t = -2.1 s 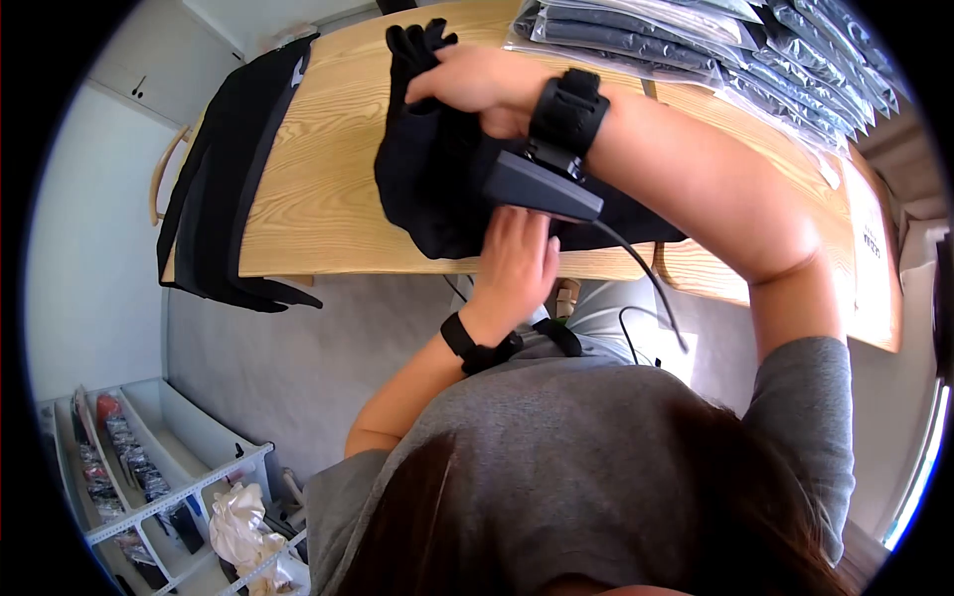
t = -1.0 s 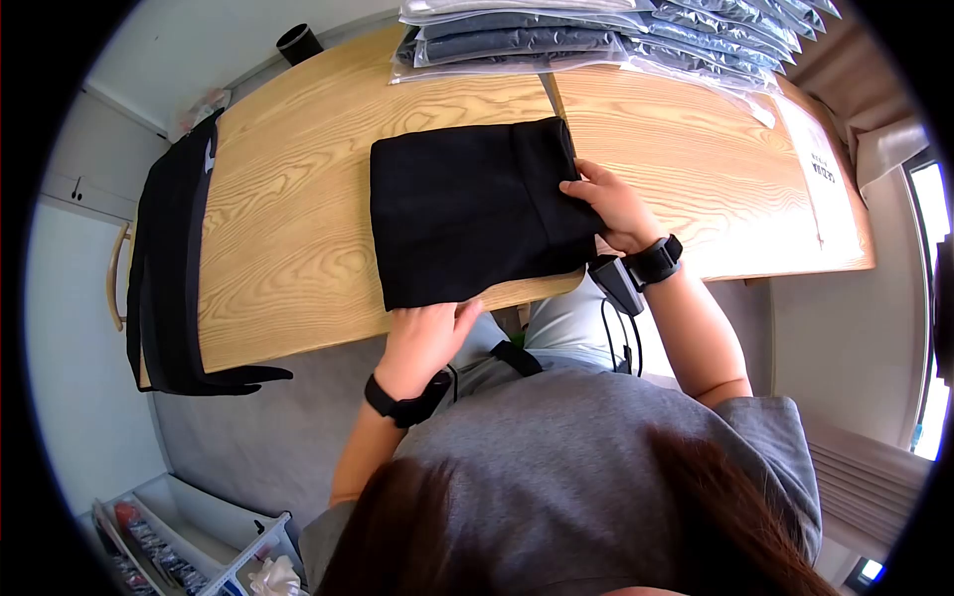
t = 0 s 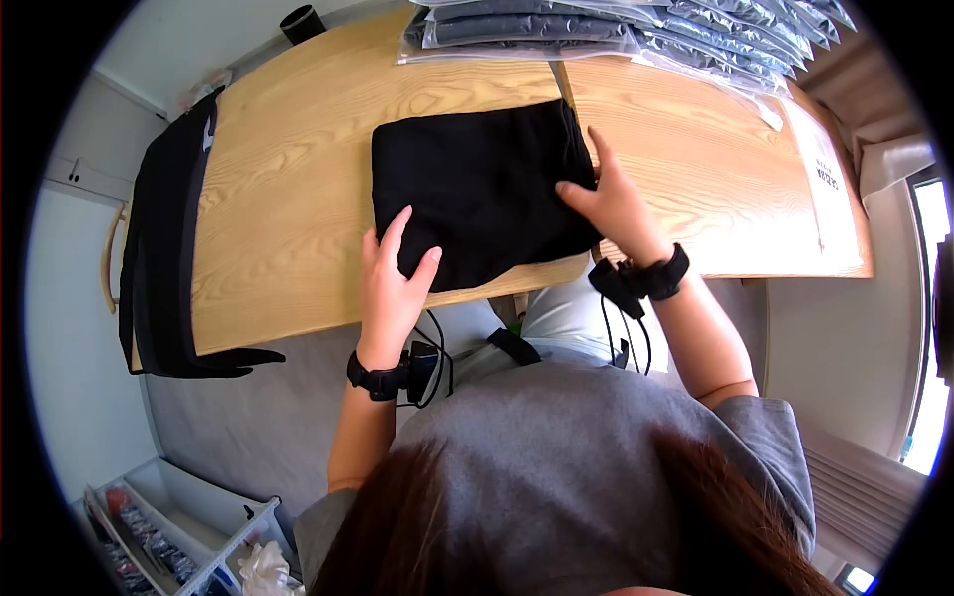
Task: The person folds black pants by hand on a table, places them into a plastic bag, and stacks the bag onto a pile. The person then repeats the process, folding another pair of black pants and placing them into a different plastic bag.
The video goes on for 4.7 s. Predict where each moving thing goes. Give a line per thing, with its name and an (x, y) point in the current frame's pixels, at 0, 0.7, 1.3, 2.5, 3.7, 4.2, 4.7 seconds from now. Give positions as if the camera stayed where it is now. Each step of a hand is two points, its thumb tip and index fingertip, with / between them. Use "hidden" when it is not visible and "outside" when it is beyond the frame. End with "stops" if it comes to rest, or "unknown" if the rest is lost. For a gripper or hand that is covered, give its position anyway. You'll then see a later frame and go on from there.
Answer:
black pants: (480, 194) (479, 182) (477, 178) (478, 165) stops
left hand: (433, 246)/(412, 206) (456, 258)/(444, 215) (449, 220)/(432, 207) (422, 273)/(466, 230) (459, 261)/(461, 204) (461, 256)/(461, 201) unknown
right hand: (564, 181)/(602, 132) (539, 210)/(533, 186) (537, 196)/(532, 167) (562, 223)/(518, 204) (820, 227)/(824, 229) (822, 229)/(826, 224) (826, 236)/(826, 234)

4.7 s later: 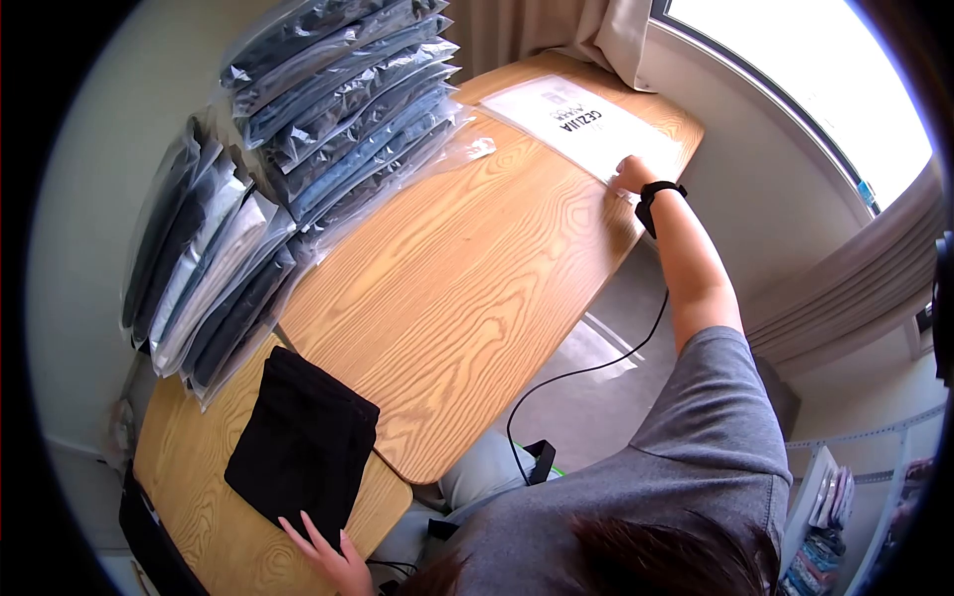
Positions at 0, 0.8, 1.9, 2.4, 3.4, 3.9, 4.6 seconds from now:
black pants: (303, 440) (303, 440) (303, 440) (327, 422) (348, 412) (391, 379) (370, 411)
translucent GEZIJIA plastic bag: (577, 125) (545, 261) (220, 514) (269, 533) (258, 533) (250, 550) (250, 550)
right hand: (621, 177)/(621, 174) (523, 356)/(508, 347) (327, 388)/(336, 368) (313, 425)/(324, 413) (354, 399)/(346, 382) (450, 354)/(441, 311) (413, 415)/(410, 340)

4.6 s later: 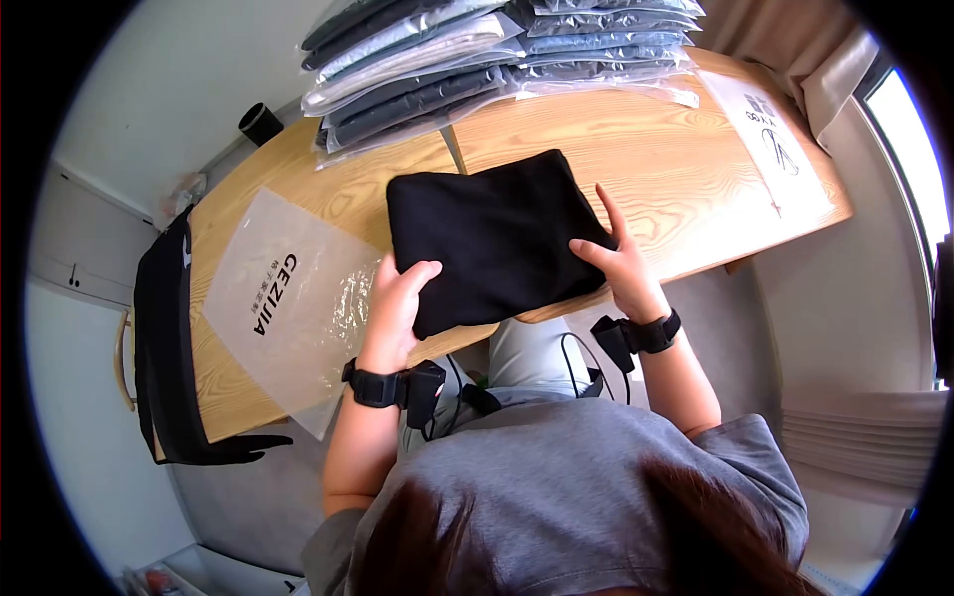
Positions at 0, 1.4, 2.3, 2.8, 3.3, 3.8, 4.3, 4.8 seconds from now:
black pants: (496, 241) (456, 240) (418, 260) (340, 327) (315, 395) (312, 357) (258, 315) (279, 313)
translucent GEZIJIA plastic bag: (294, 302) (294, 302) (281, 325) (264, 314) (259, 307) (234, 310) (250, 317) (272, 313)
left hand: (439, 260)/(438, 236) (523, 315)/(536, 270) (321, 407)/(311, 392) (293, 384)/(295, 354) (284, 378)/(258, 322) (296, 367)/(286, 307) (315, 390)/(310, 338) (326, 372)/(327, 329)
right hand: (573, 242)/(595, 187) (501, 249)/(498, 242) (479, 245)/(483, 206) (415, 323)/(412, 266) (394, 384)/(355, 349) (344, 340)/(330, 303) (301, 316)/(281, 284) (298, 273)/(302, 250)

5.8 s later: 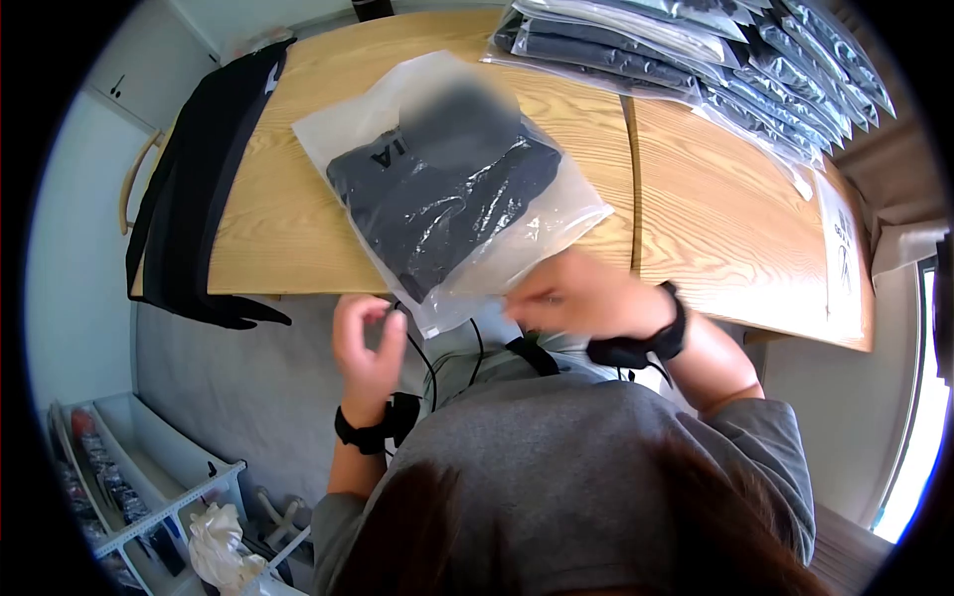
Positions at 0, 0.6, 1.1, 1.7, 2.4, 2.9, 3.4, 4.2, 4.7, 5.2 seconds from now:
black pants: (443, 182) (441, 161) (441, 188) (445, 121) (457, 165) (461, 164) (451, 189) (452, 190) (472, 208) (473, 204)
translucent GEZIJIA plastic bag: (447, 191) (446, 158) (397, 71) (466, 196) (483, 235) (477, 232) (457, 246) (460, 225) (478, 223) (477, 226)
left hand: (402, 310)/(393, 298) (321, 221)/(320, 245) unknown
right hand: (518, 301)/(512, 280) (567, 112)/(566, 129) unknown

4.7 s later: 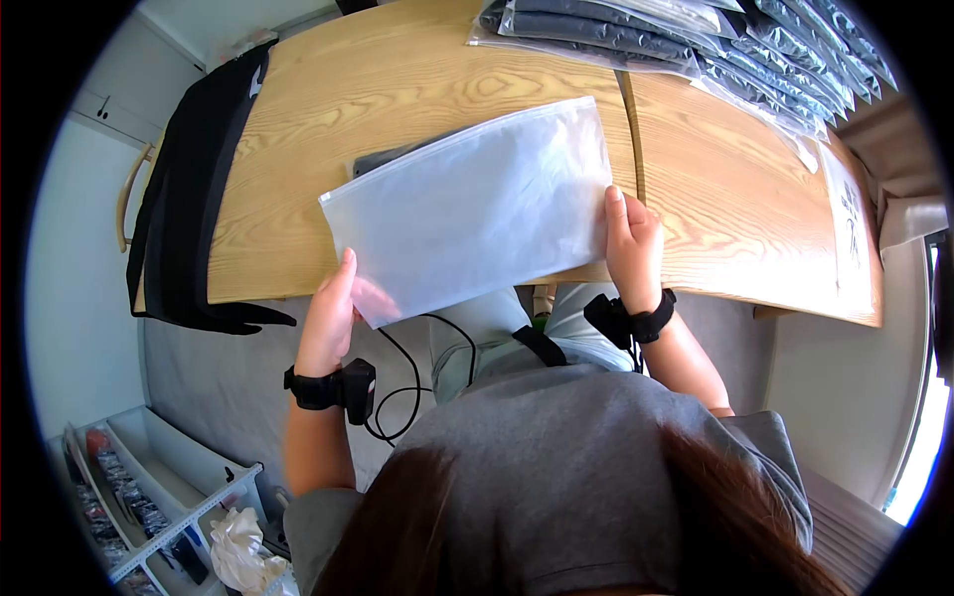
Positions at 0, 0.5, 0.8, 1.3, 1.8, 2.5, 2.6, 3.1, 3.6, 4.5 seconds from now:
black pants: (465, 197) (466, 193) (470, 201) (481, 200) (481, 204) (478, 187) (479, 189) (481, 188) (486, 185) (490, 200)
translucent GEZIJIA plastic bag: (473, 212) (472, 215) (477, 217) (490, 214) (487, 214) (482, 200) (482, 200) (489, 206) (489, 202) (492, 217)
left hand: (349, 247)/(380, 286) (347, 285)/(366, 292) (352, 269)/(369, 291) (373, 256)/(387, 285) (482, 281)/(488, 206) (487, 277)/(489, 207) (487, 276)/(489, 207) (454, 277)/(462, 205) (456, 273)/(464, 204) (404, 281)/(403, 247)
right hand: (606, 184)/(599, 221) (614, 195)/(608, 225) (626, 203)/(621, 221) (541, 260)/(529, 215) (520, 229)/(506, 186) (516, 230)/(505, 189) (515, 228)/(506, 189) (512, 236)/(503, 193) (512, 231)/(508, 186) (595, 263)/(594, 203)

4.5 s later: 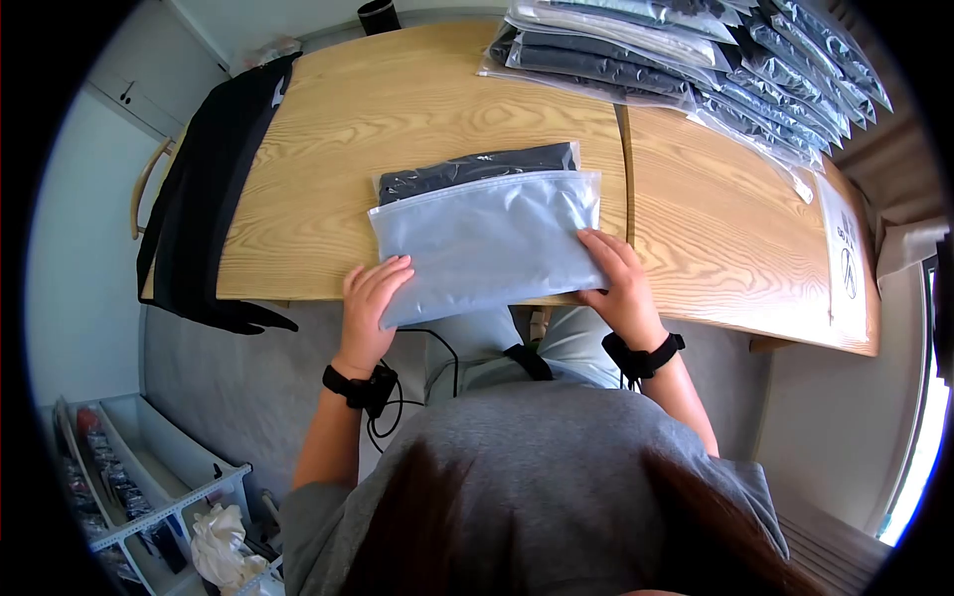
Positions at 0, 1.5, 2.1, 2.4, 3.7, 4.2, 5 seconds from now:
black pants: (486, 223) (483, 234) (475, 229) (479, 230) outside outside outside
translucent GEZIJIA plastic bag: (487, 238) (483, 234) (475, 229) (479, 230) outside outside outside
left hand: (404, 293)/(405, 262) (437, 263)/(444, 198) (440, 275)/(459, 220) (425, 260)/(448, 213) outside outside outside
right hand: (581, 286)/(581, 230) (534, 237)/(505, 195) (519, 248)/(490, 216) (535, 246)/(499, 214) outside outside (655, 30)/(633, 19)

